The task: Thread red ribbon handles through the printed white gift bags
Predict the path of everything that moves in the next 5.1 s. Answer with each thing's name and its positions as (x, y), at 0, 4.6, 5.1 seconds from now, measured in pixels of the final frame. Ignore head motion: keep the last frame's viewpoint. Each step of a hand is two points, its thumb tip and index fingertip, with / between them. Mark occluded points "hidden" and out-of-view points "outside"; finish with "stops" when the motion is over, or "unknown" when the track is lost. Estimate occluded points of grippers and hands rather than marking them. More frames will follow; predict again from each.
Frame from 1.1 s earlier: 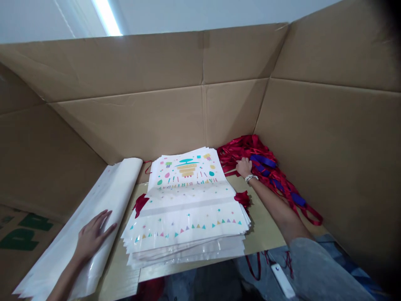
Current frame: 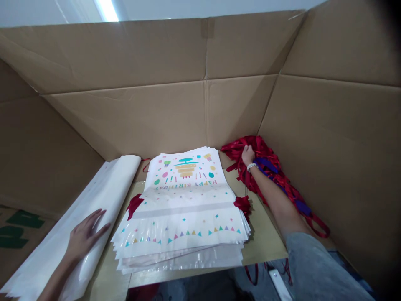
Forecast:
left hand: (105, 223)/(106, 212) (113, 227)/(127, 217) (135, 228)/(128, 217)
right hand: (243, 147)/(244, 149) (247, 223)/(244, 216) (240, 222)/(244, 210)

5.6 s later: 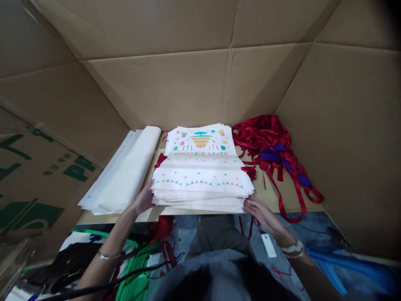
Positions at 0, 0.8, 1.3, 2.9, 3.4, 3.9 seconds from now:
stack of white gift bags with red ribbon handles: (200, 169) (201, 166) (200, 167) (200, 141) (200, 139) (201, 136)
left hand: (152, 176)/(165, 186) (160, 186)/(164, 185) (159, 181)/(155, 178) (173, 131)/(173, 136) (194, 156)/(192, 141) (192, 152)/(193, 133)
right hand: (248, 200)/(248, 197) (242, 203)/(238, 199) (244, 190)/(240, 184) (226, 131)/(227, 131) (225, 131)/(226, 131) (224, 123)/(227, 125)

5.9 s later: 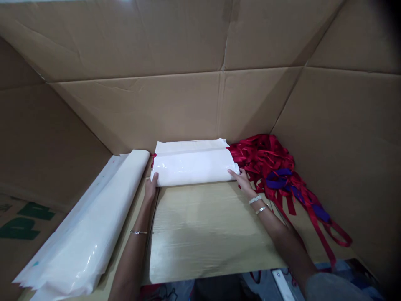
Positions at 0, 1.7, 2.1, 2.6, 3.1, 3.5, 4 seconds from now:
left hand: (158, 172)/(160, 176) (145, 170)/(154, 169) (149, 172)/(152, 176) (157, 177)/(152, 173) (149, 172)/(155, 168) (161, 178)/(159, 172) (165, 174)/(160, 170)

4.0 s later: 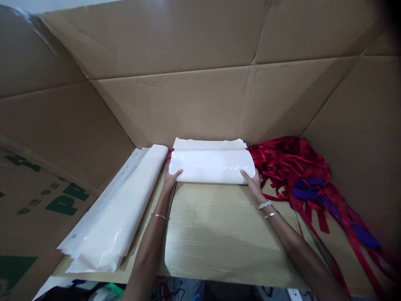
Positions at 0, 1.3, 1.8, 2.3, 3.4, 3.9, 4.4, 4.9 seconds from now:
stack of white gift bags with red ribbon handles: (211, 162) (210, 164) (210, 164) (211, 164) (199, 166) (196, 166) (194, 168) (197, 167)
left hand: (183, 170)/(178, 166) (179, 168)/(169, 169) (178, 176)/(174, 175) (178, 171)/(176, 172) (169, 174)/(165, 175) (167, 176)/(163, 177) stops

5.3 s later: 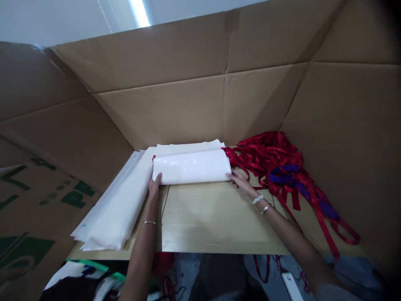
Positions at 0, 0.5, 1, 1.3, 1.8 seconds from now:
left hand: (161, 174)/(160, 173) (154, 189)/(148, 181) (151, 190)/(141, 182) (143, 196)/(135, 187) (90, 255)/(93, 258)

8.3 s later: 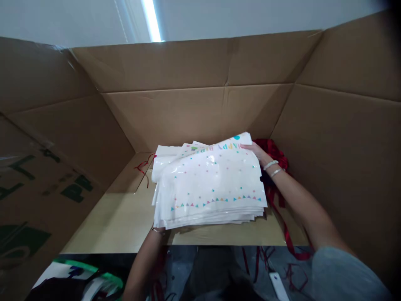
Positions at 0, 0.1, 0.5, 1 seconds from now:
stack of white gift bags without handles: (210, 184) (220, 184) (226, 186) (227, 188)
right hand: (238, 147)/(237, 144) (247, 155)/(245, 152) (250, 163)/(247, 162) (249, 165)/(246, 164)

